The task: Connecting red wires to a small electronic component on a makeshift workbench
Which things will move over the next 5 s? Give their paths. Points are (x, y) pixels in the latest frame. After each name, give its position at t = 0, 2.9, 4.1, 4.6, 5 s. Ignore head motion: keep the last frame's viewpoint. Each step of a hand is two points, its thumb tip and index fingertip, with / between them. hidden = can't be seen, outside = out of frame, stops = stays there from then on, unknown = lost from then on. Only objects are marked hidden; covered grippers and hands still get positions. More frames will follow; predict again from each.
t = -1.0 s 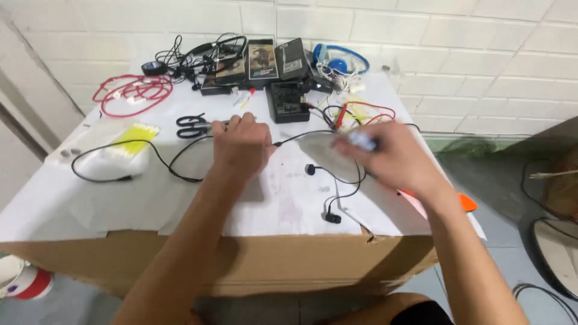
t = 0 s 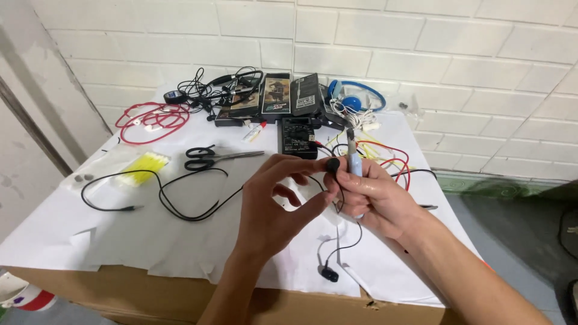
black wired earphones: (303, 178) hidden (255, 130) stops
red-cabled earphones with white earbuds: (154, 120) (154, 120) (159, 125) (58, 13) (145, 97)
light blue craft knife: (355, 162) hidden hidden hidden outside
left hand: (331, 197)/(322, 166) outside (141, 124)/(140, 121) outside unknown
right hand: (339, 174)/(335, 176) outside unknown

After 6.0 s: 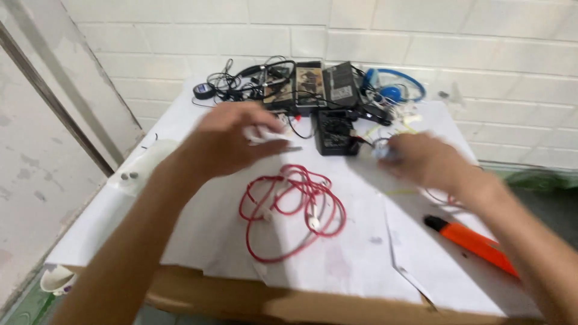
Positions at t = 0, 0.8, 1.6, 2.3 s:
red-cabled earphones with white earbuds: (292, 206) (304, 193) (301, 180) (297, 180)
light blue craft knife: (385, 153) (351, 133) (364, 96) (356, 95)
left hand: (281, 144)/(276, 135) (316, 199)/(308, 192) (331, 125)/(328, 130) (323, 126)/(322, 135)
right hand: (383, 166)/(391, 162) (367, 142)/(353, 127) (340, 131)/(340, 129) (336, 131)/(336, 123)

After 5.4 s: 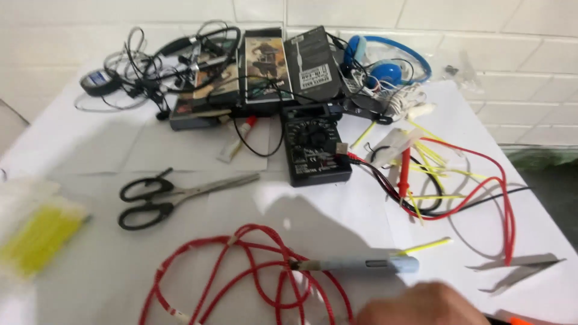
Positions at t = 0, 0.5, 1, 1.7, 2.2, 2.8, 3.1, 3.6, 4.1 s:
red-cabled earphones with white earbuds: (244, 275) (256, 269) (356, 307) outside outside outside outside outside outside
right hand: (336, 320)/(355, 316) (335, 285)/(360, 301) (382, 236)/(383, 245) (397, 221)/(382, 208) (399, 231)/(378, 199) (379, 238)/(366, 237) (364, 297)/(357, 234) (355, 273)/(364, 249) (360, 273)/(354, 265)

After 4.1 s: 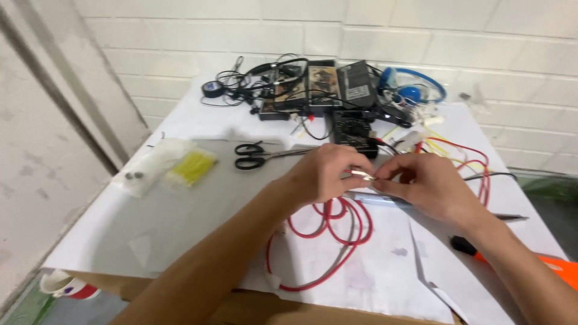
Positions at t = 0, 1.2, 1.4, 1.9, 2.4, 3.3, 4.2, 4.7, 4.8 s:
yellow cotton swab: hidden hidden hidden (448, 138) (459, 140) (394, 167) (395, 164) (401, 158) (403, 161)
left hand: (364, 183)/(369, 173) (366, 178)/(374, 173) (368, 177)/(374, 174) (369, 184)/(375, 178) (372, 189)/(371, 185) (367, 176)/(375, 178) (369, 169)/(370, 167) (373, 172)/(379, 168) (372, 172)/(379, 168)
right hand: (381, 189)/(378, 187) (450, 151)/(450, 145) (442, 154)/(442, 147) (472, 147)/(476, 144) (487, 142)/(478, 141) (393, 178)/(396, 175) (396, 169)/(397, 165) (399, 165)/(405, 166) (400, 170)/(404, 170)

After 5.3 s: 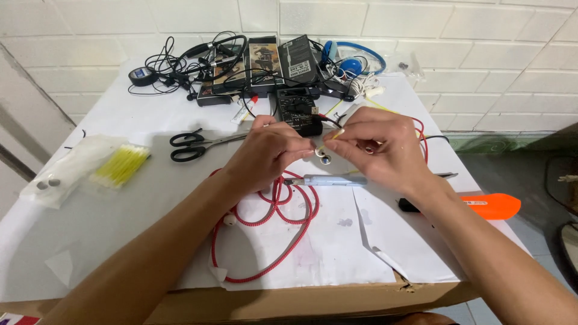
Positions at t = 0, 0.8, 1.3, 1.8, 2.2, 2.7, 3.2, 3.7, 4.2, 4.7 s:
left hand: (309, 151)/(319, 145) (311, 152)/(320, 145) (312, 153)/(322, 145) (310, 154)/(322, 148) (310, 153)/(321, 148) (314, 154)/(317, 157) (318, 156)/(314, 158) (314, 157)/(320, 158) (309, 152)/(318, 148) (308, 154)/(309, 169)
right hand: (331, 146)/(332, 145) (332, 142)/(336, 141) (338, 142)/(343, 143) (334, 144)/(344, 150) (332, 143)/(337, 145) (330, 146)/(335, 148) (329, 147)/(331, 146) (333, 144)/(337, 147) (334, 135)/(339, 139) (334, 140)/(341, 149)

